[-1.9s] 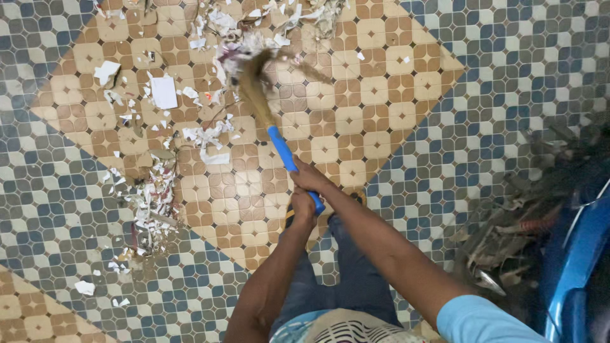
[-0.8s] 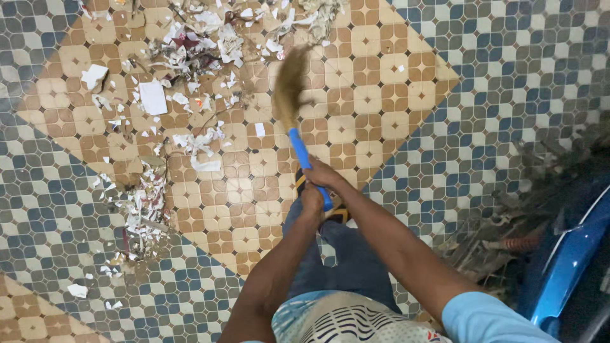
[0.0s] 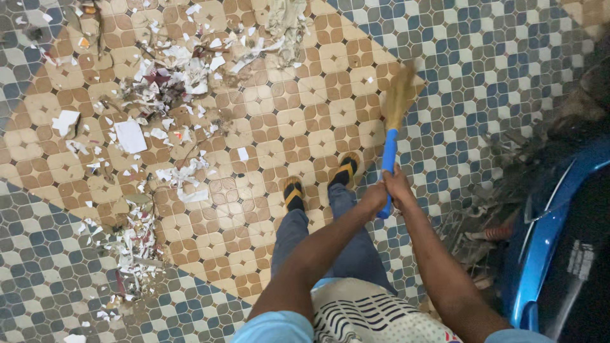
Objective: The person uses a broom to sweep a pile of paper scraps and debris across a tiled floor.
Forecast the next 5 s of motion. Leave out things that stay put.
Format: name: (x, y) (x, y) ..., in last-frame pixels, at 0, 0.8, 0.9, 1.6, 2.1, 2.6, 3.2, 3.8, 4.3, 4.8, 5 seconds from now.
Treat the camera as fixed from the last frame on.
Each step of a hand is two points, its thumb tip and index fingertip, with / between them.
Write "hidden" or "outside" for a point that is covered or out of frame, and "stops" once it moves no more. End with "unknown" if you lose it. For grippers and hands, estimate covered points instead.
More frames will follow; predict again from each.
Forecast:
grass broom with blue handle: (392, 136) (297, 94) (325, 92) (290, 101) (300, 59) (328, 36) outside outside outside outside outside
crumpled beige rag: (286, 27) (273, 7) outside outside outside (119, 41) stops
left hand: (385, 183)/(388, 194) (338, 160)/(353, 163) (362, 162)/(374, 161) (316, 145)/(326, 144) (351, 117)/(362, 119) (357, 72)/(364, 75) (383, 26)/(391, 33) (385, 2)/(392, 6) outside outside outside
right hand: (383, 170)/(388, 162) (337, 145)/(332, 123) (360, 144)/(357, 122) (307, 135)/(303, 121) (337, 102)/(335, 85) (346, 66)/(341, 61) (375, 4)/outside outside outside outside outside

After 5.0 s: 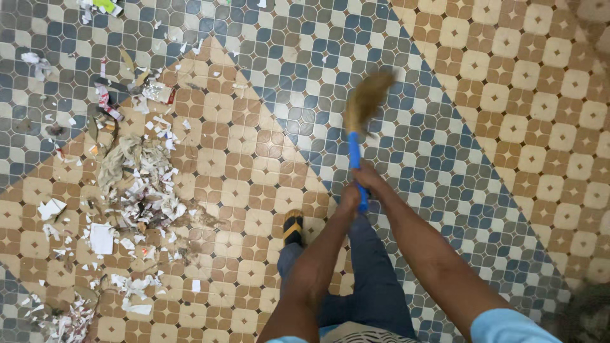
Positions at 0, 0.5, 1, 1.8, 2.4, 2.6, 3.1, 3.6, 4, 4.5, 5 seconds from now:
grass broom with blue handle: (354, 135) (322, 117) (465, 111) (285, 48) outside outside outside outside outside outside outside
left hand: (362, 177)/(367, 181) (358, 186)/(368, 190) (460, 153)/(459, 158) (334, 98)/(347, 99) (462, 16)/(460, 24) outside outside outside outside outside outside
right hand: (352, 168)/(352, 162) (353, 173)/(353, 154) (451, 133)/(449, 132) (327, 85)/(322, 71) outside/(454, 5) outside outside outside outside outside outside

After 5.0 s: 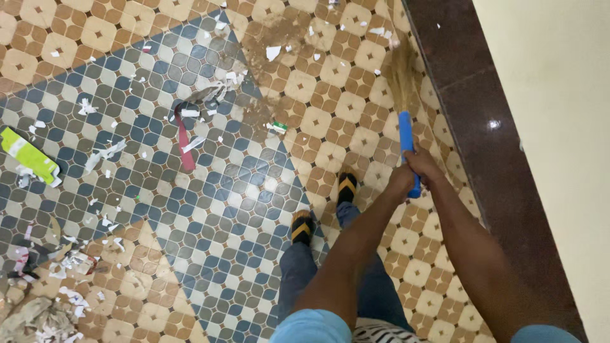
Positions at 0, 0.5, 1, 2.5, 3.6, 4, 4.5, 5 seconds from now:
grass broom with blue handle: (404, 114) (325, 125) (424, 13) (392, 70) outside (341, 32) outside (286, 59)
left hand: (415, 165)/(415, 168) (370, 176)/(380, 175) (436, 86)/(449, 96) (419, 132)/(429, 138) (443, 47)/(442, 57) (391, 75)/(403, 76) (400, 31)/(412, 42) (344, 96)/(354, 95)
right hand: (405, 151)/(415, 139) (359, 167)/(355, 148) (438, 68)/(439, 51) (412, 120)/(413, 103) (435, 24)/(447, 11) (383, 67)/(377, 54) (394, 20)/(393, 14) (334, 85)/(323, 69)

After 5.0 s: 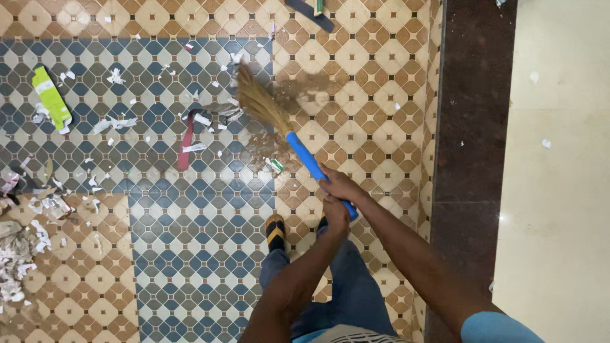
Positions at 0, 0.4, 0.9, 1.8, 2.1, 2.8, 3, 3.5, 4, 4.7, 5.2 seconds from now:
grass broom with blue handle: (292, 138) (387, 139) (296, 141) (275, 169) (174, 165) (276, 200) (227, 205) (143, 183) (179, 225) (222, 155) (220, 139)
red strip: (186, 145) (186, 145) (186, 145) (186, 145) (174, 144) (146, 139) stops
left hand: (329, 191)/(340, 194) (385, 216)/(388, 220) (313, 188)/(329, 194) (292, 207)/(302, 212) (222, 201)/(241, 201) (283, 241)/(293, 247) (247, 250)/(254, 250) (199, 241)/(214, 236) (202, 263)/(215, 262) (251, 215)/(262, 217) (237, 173)/(251, 171)
right hand: (321, 183)/(321, 161) (384, 200)/(391, 188) (308, 177)/(310, 170) (283, 200)/(288, 198) (209, 195)/(211, 176) (275, 231)/(280, 230) (229, 239)/(234, 231) (177, 230)/(181, 205) (189, 258)/(193, 255) (241, 203)/(247, 195) (228, 169)/(231, 165)

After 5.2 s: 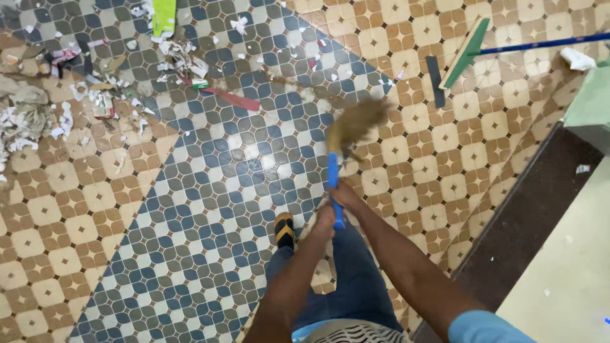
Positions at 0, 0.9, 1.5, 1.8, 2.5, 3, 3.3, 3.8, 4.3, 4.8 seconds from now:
grass broom with blue handle: (333, 155) (457, 183) (364, 110) (358, 108) (243, 85) (335, 29) outside outside outside (309, 11)
flattened lime-green carton: (164, 16) (164, 16) (164, 16) (164, 16) (164, 16) (164, 16) (164, 16) (164, 16) outside outside
dark grey strip: (436, 81) (436, 81) (450, 13) outside outside outside outside outside outside (147, 35)
left hand: (331, 193)/(341, 198) (429, 228)/(429, 236) (376, 165)/(386, 171) (374, 186)/(381, 192) (284, 133)/(297, 138) (335, 109)/(344, 116) (410, 53)/(413, 69) outside/(433, 1) (307, 50)/(318, 49) (322, 51)/(333, 63)
right hand: (327, 187)/(327, 181) (436, 206)/(437, 204) (371, 153)/(374, 142) (370, 168)/(377, 149) (268, 124)/(271, 107) (337, 88)/(343, 77) (418, 39)/(421, 33) outside (294, 35)/(284, 19) (313, 41)/(317, 47)

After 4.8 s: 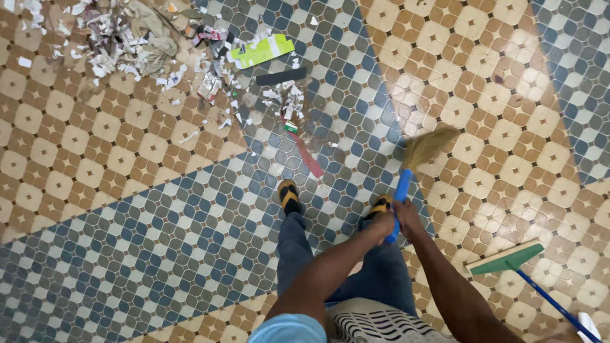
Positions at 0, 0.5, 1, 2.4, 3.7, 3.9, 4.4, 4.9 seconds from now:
grass broom with blue handle: (406, 172) (274, 105) (327, 202) (212, 109) (127, 57) (116, 39) (221, 193) (101, 91)
flattened lime-green carton: (262, 50) (223, 53) (244, 22) (244, 22) (244, 22) (244, 22) hidden hidden
left hand: (394, 207)/(396, 217) (285, 175)/(295, 182) (313, 235)/(315, 244) (214, 154)/(224, 163) (142, 119)/(158, 129) (135, 119)/(150, 124) (204, 242)/(208, 245) (96, 137)/(109, 147)
right hand: (392, 199)/(393, 200) (281, 158)/(282, 151) (310, 219)/(301, 230) (207, 141)/(215, 149) (132, 99)/(138, 105) (126, 96)/(140, 92) (203, 217)/(203, 223) (88, 123)/(93, 132)

